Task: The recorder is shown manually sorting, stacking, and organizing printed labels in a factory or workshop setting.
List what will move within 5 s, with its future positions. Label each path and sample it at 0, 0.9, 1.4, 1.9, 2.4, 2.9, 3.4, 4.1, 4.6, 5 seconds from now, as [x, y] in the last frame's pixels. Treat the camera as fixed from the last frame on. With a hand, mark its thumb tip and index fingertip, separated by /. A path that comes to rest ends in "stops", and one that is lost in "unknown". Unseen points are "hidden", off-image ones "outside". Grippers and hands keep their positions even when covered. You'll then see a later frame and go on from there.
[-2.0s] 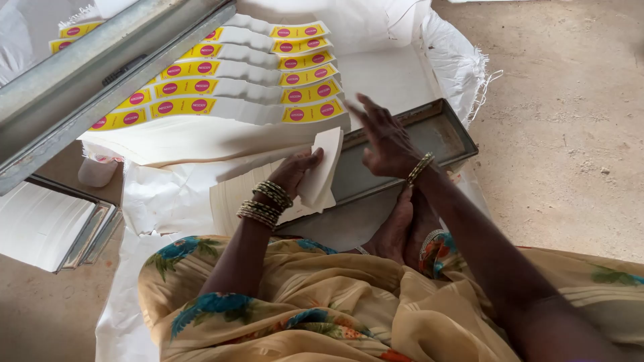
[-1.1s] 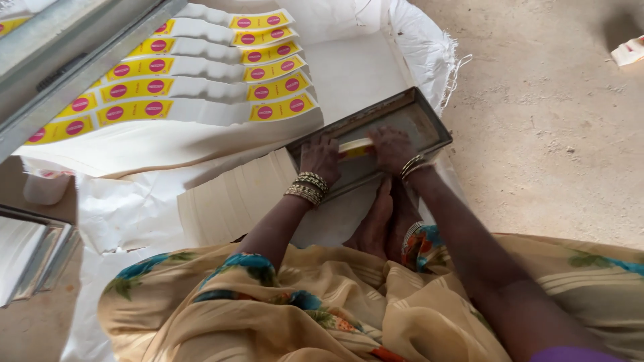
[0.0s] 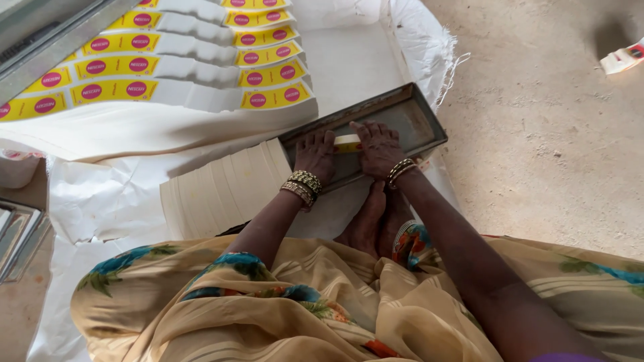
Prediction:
stack of yellow printed labels: [348, 144] [336, 144] [289, 164] hidden hidden hidden hidden hidden hidden hidden
left hand: [331, 152]/[332, 138] [294, 109]/[281, 94] [195, 81]/[194, 81] [169, 100]/[170, 103] [171, 117]/[175, 118] [201, 134]/[202, 143] [184, 162]/[181, 178] [169, 140]/[165, 163] [247, 182]/[273, 194] [229, 173]/[262, 178]
right hand: [363, 155]/[355, 123] [340, 144]/[345, 137] [277, 160]/[291, 155] [278, 155]/[296, 138] [283, 158]/[279, 136] [266, 133]/[269, 117] [302, 192]/[296, 164] [293, 186]/[290, 154] [271, 45]/outside [278, 48]/[240, 6]

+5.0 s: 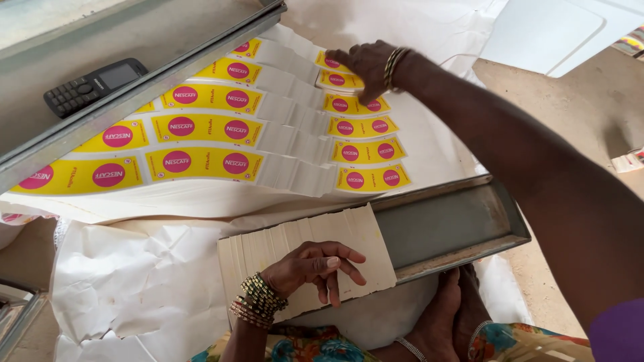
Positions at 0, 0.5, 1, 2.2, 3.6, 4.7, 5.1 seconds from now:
stack of yellow printed labels: [340, 64] [338, 67] [342, 55] [376, 248] [457, 199] [467, 207] [413, 222]
left hand: [337, 258]/[358, 261] [333, 260]/[354, 255] [334, 260]/[354, 255] [357, 258]/[357, 229] [440, 195]/[426, 188] [421, 197]/[423, 185] [393, 206]/[390, 200]
right hand: [362, 106]/[329, 53] [349, 88]/[342, 49] [362, 57]/[358, 44] [378, 255]/[364, 232] [474, 214]/[492, 198] [515, 188]/[498, 180] [431, 213]/[419, 206]

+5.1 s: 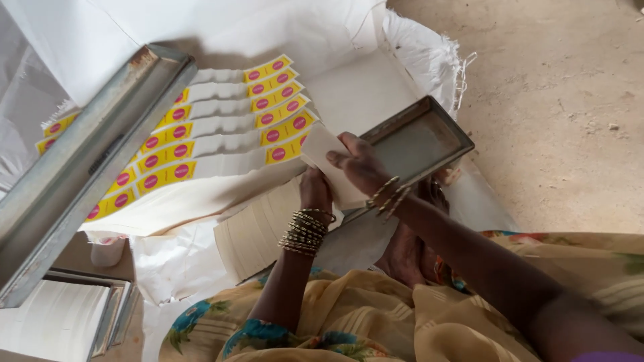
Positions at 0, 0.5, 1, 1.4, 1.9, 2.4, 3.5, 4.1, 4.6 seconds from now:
stack of yellow printed labels: [333, 166] [325, 159] [349, 160] [363, 160] [365, 152] [360, 146] [361, 147] [362, 150] [352, 147]
left hand: [317, 159]/[328, 155] [321, 151]/[317, 138] [346, 172]/[332, 153] [351, 180]/[347, 151] [353, 178]/[350, 142] [356, 167]/[349, 154] [358, 160]/[344, 146] [348, 175]/[342, 149] [346, 171]/[339, 155]
right hand: [326, 154]/[327, 151] [333, 169]/[329, 146] [358, 178]/[356, 154] [384, 176]/[370, 135] [380, 168]/[364, 128] [368, 151]/[358, 112] [382, 150]/[375, 134] [387, 162]/[371, 128] [361, 145]/[344, 114]

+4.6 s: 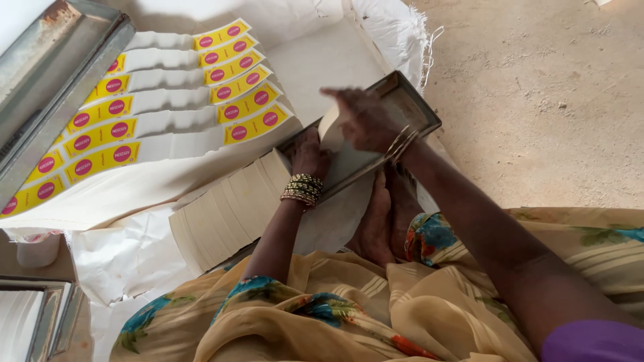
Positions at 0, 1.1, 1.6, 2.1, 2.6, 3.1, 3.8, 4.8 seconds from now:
stack of yellow printed labels: [334, 126] [340, 113] [328, 134] [304, 162] hidden hidden hidden hidden
left hand: [327, 151]/[319, 134] [334, 144]/[326, 126] [374, 194]/[357, 178] [321, 236]/[312, 232] [296, 231]/[298, 237] [301, 239]/[305, 244] [356, 256]/[362, 262] [218, 185]/[250, 168]
right hand: [344, 124]/[326, 90] [371, 107]/[360, 120] [323, 129]/[342, 124] [285, 160]/[307, 150] [281, 154]/[273, 134] [283, 152]/[283, 139] [269, 161]/[262, 142] [280, 132]/[240, 109]

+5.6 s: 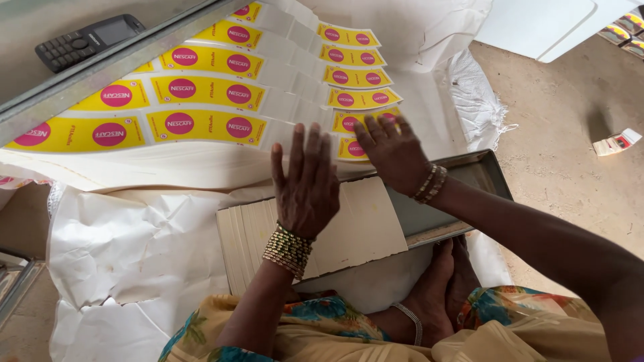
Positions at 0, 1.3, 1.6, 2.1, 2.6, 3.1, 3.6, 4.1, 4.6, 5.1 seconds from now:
stack of yellow printed labels: [364, 136] [353, 130] [364, 131] [362, 111] [439, 182] [432, 215] [428, 186] [421, 195] [447, 179] [428, 180]
left hand: [332, 169]/[326, 136] [311, 156]/[318, 125] [309, 156]/[315, 125] [318, 160]/[322, 130] [374, 197]/[362, 184] [406, 186]/[396, 175] [424, 148]/[405, 147] [417, 181]/[407, 175] [428, 185]/[415, 160] [381, 154]/[380, 147]
right hand: [372, 145]/[359, 121] [367, 117]/[361, 108] [377, 144]/[356, 125] [379, 95]/[360, 94] [457, 184]/[427, 160] [442, 215]/[411, 196] [427, 185]/[423, 170] [428, 186]/[418, 172] [445, 202]/[478, 175] [462, 166]/[453, 152]

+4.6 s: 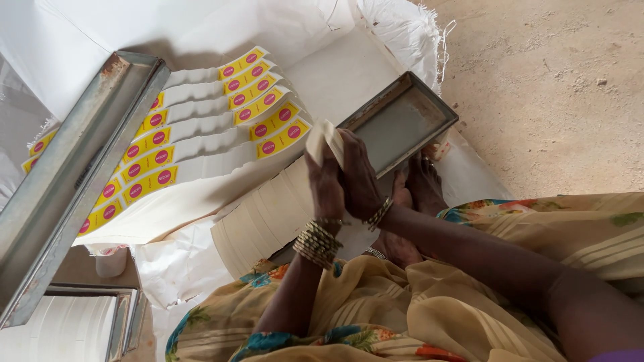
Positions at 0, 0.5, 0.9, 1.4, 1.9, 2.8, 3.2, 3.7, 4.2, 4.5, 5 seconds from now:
stack of yellow printed labels: [325, 146] [325, 150] [325, 158] [329, 160] [332, 149] [359, 135] [356, 130] [352, 125] [349, 125] [352, 119] [353, 126]
left hand: [330, 154]/[319, 135] [279, 150]/[286, 141] [309, 152]/[311, 149] [295, 153]/[306, 140] [333, 157]/[313, 141] [348, 153]/[339, 126] [346, 150]/[337, 124] [348, 146]/[333, 125] [343, 141]/[331, 120] [356, 133]/[340, 102] [343, 150]/[332, 116]
right hand: [330, 167]/[342, 130] [339, 125]/[345, 109] [314, 144]/[309, 140] [319, 147]/[330, 122] [337, 171]/[329, 140] [378, 148]/[361, 107] [371, 139]/[352, 106] [365, 131]/[354, 95] [377, 134]/[357, 104] [360, 140]/[359, 118] [376, 137]/[358, 91]

